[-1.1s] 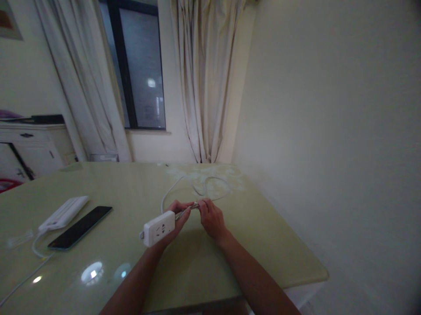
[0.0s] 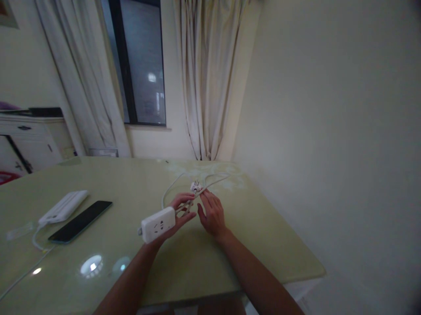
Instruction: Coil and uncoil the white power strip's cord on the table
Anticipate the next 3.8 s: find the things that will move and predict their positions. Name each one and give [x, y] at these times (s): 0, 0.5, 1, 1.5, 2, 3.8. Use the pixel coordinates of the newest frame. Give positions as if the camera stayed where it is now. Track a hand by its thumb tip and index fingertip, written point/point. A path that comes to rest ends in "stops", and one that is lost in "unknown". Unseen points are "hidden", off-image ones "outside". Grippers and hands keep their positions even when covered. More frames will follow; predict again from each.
white power strip with cord: [159, 225] [151, 216] [159, 200] [134, 212] [104, 196] [125, 152]
left hand: [194, 214]/[192, 201] [184, 197]/[186, 194] [184, 198]/[192, 210] [158, 196]/[160, 210] unknown
right hand: [200, 205]/[198, 192] [198, 206]/[195, 191] [189, 213]/[191, 207] [211, 210]/[210, 212] [273, 210]/[268, 210] [227, 172]/[225, 171]

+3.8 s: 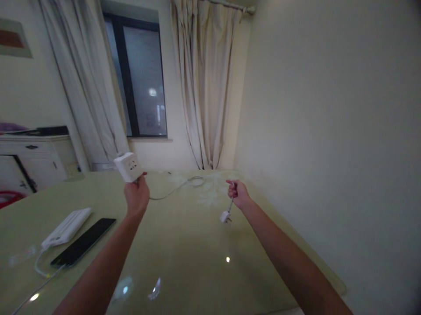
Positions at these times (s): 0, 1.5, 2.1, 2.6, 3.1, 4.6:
white power strip with cord: [129, 167] [179, 201] [215, 200] [219, 201] [208, 201] [198, 218]
left hand: [141, 175]/[146, 174] [187, 212]/[183, 223] [206, 223]/[209, 223] [206, 222]/[204, 225] [206, 230]/[207, 213] [200, 223]/[202, 211]
right hand: [230, 181]/[229, 180] [202, 211]/[204, 220] [201, 212]/[204, 208] [206, 207]/[206, 209] [206, 206]/[204, 217] [201, 214]/[196, 213]

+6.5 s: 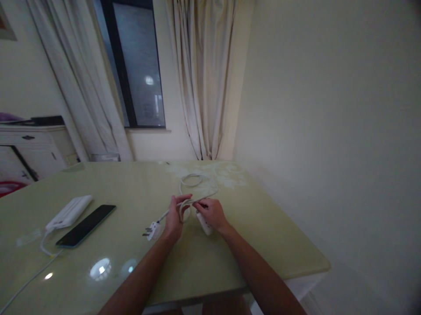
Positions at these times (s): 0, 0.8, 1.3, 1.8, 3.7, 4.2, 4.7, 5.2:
white power strip with cord: [204, 223] [250, 189] [195, 212] [195, 228] [174, 219] [166, 218] [176, 203] [184, 189]
right hand: [193, 203]/[193, 209] [242, 176]/[244, 179] [195, 190]/[193, 196] [192, 201]/[191, 206] [187, 207]/[187, 211] [183, 209]/[185, 206] [190, 205]/[187, 204] [193, 198]/[195, 201]

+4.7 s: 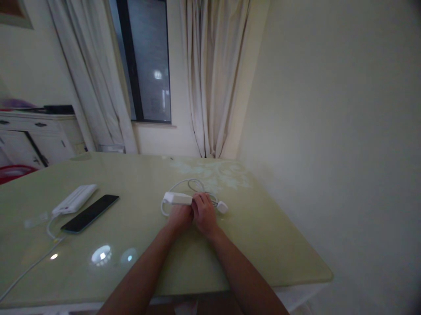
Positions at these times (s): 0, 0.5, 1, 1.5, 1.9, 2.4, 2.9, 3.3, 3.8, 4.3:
white power strip with cord: [178, 199] [187, 185] [181, 192] [184, 200] [192, 200] [194, 196] [195, 196] [193, 196] [191, 193] [195, 190]
left hand: [192, 208]/[193, 210] [178, 193]/[175, 192] [167, 187]/[167, 181] [175, 192]/[178, 187] [190, 201]/[197, 198] [194, 205]/[195, 209] [195, 212]/[196, 210] [192, 205]/[192, 206] [180, 195]/[182, 195] [179, 194]/[178, 195]
right hand: [193, 201]/[189, 200] [196, 195]/[197, 198] [191, 199]/[196, 201] [191, 203]/[196, 204] [194, 206]/[196, 206] [194, 211]/[195, 208] [204, 198]/[207, 201] [201, 202]/[203, 201] [213, 190]/[211, 189] [220, 185]/[219, 185]

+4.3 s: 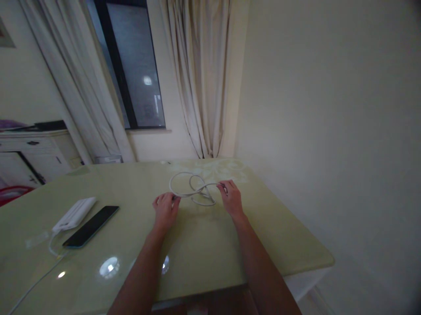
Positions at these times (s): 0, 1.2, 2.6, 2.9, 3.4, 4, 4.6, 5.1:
white power strip with cord: [192, 191] [182, 205] [136, 191] stops
left hand: [178, 197]/[177, 198] [175, 194]/[176, 189] [168, 201]/[171, 193] [196, 203]/[201, 200] [198, 205]/[203, 203] stops
right hand: [217, 184]/[216, 184] [206, 192]/[204, 191] [197, 201]/[193, 202] [192, 209]/[189, 211] [192, 212]/[190, 212] stops

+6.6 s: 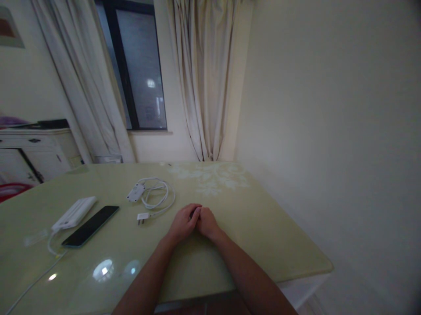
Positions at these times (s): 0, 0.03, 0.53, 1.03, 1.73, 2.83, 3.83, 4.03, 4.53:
white power strip with cord: [136, 192] [136, 192] [136, 192] [136, 192] [136, 192] [173, 202] [181, 208] [184, 208] [194, 206]
left hand: [200, 209]/[204, 208] [200, 209]/[204, 208] [198, 207]/[203, 203] [200, 210]/[204, 207] [196, 206]/[202, 206] [203, 218]/[206, 216] [182, 200]/[178, 199] [184, 200]/[179, 201] [188, 213]/[188, 203]
right hand: [192, 216]/[190, 217] [192, 216]/[190, 217] [192, 213]/[190, 214] [191, 216]/[189, 220] [190, 216]/[188, 218] [207, 195]/[205, 195] [205, 197]/[205, 194] [203, 196]/[205, 197] [213, 192]/[210, 198]

